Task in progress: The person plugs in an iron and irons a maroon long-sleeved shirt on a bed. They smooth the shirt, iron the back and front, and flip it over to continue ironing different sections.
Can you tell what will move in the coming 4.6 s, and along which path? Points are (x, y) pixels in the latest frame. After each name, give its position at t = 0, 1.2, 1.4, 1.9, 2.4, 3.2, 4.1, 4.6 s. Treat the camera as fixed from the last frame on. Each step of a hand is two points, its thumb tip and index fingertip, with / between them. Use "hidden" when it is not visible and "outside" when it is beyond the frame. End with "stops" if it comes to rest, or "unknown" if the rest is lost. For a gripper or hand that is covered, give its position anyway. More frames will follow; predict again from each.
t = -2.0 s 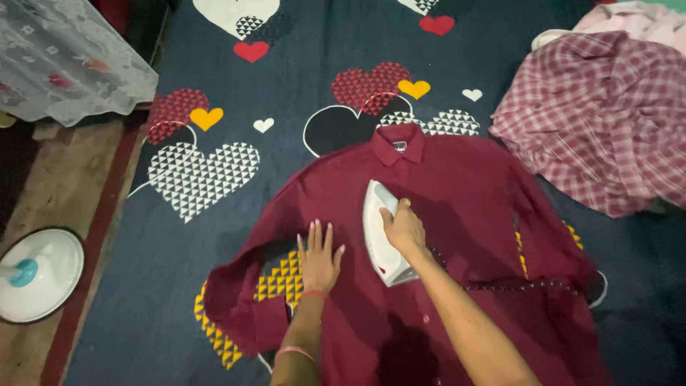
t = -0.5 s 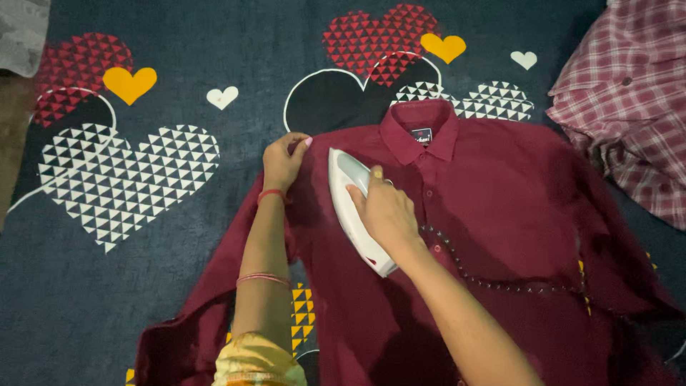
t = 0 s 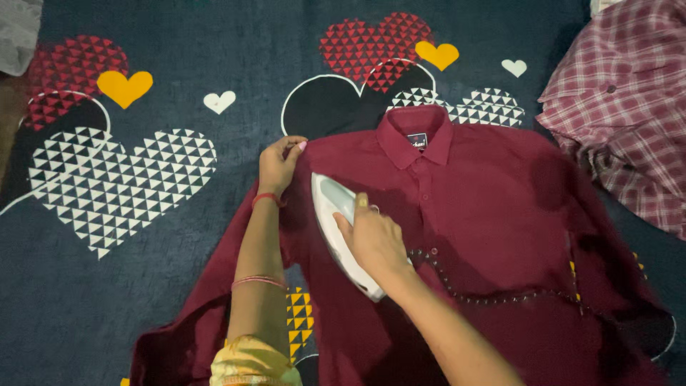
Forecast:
white electric iron: (347, 236) (368, 316) (377, 293) (389, 349) (362, 369) (337, 378) outside outside
left hand: (302, 144)/(303, 141) (298, 303)/(289, 276) (298, 303)/(291, 277) (296, 301)/(288, 276) (311, 343)/(300, 346) outside/(306, 384) outside outside
right hand: (339, 216)/(363, 202) (365, 294)/(391, 285) (378, 271)/(405, 266) (390, 332)/(423, 319) (359, 351)/(389, 333) (330, 361)/(356, 343) outside outside

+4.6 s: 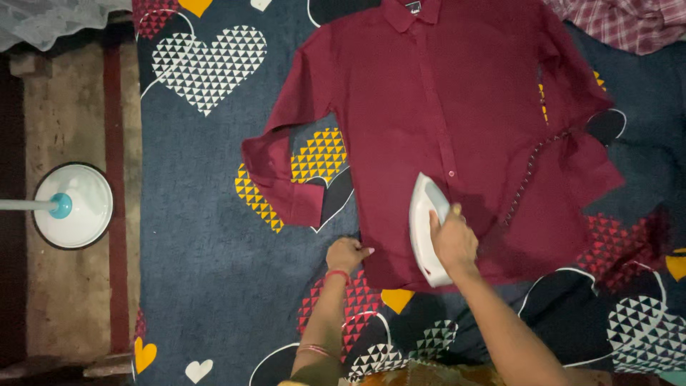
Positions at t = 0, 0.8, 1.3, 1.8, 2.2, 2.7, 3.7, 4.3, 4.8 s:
white electric iron: (431, 229) (410, 229) (402, 248) (411, 268) (430, 259) (438, 271) (597, 277) (529, 272) (542, 252)
left hand: (372, 251)/(358, 249) (369, 267)/(363, 258) (368, 275)/(364, 257) (368, 273)/(366, 255) (368, 272)/(365, 254) (365, 271)/(362, 254) (480, 301)/(489, 288) (468, 303)/(477, 286) (464, 254)/(448, 225)
right hand: (432, 212)/(457, 205) (405, 212)/(425, 204) (398, 233)/(415, 221) (409, 257)/(426, 245) (423, 245)/(438, 227) (432, 262)/(446, 241) (605, 262)/(612, 241) (523, 268)/(531, 249) (536, 243)/(552, 223)

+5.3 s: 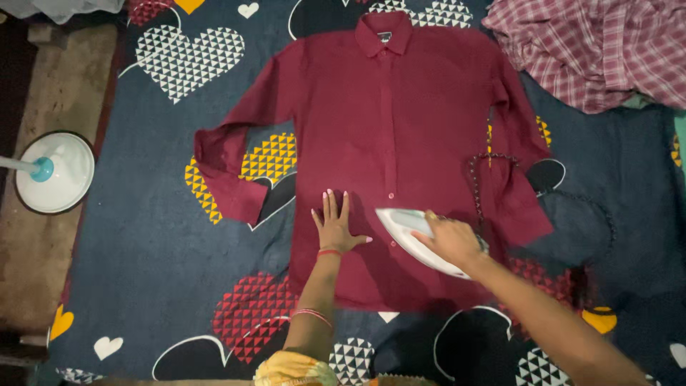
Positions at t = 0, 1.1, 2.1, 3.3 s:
white electric iron: (421, 240) (418, 154) (397, 101) (351, 175)
left hand: (370, 243)/(344, 192) (374, 208)/(340, 155) (369, 207)/(337, 155) (237, 182)/(222, 185)
right hand: (413, 232)/(428, 211) (414, 142)/(435, 133) (385, 82)/(405, 72) (351, 149)/(378, 150)

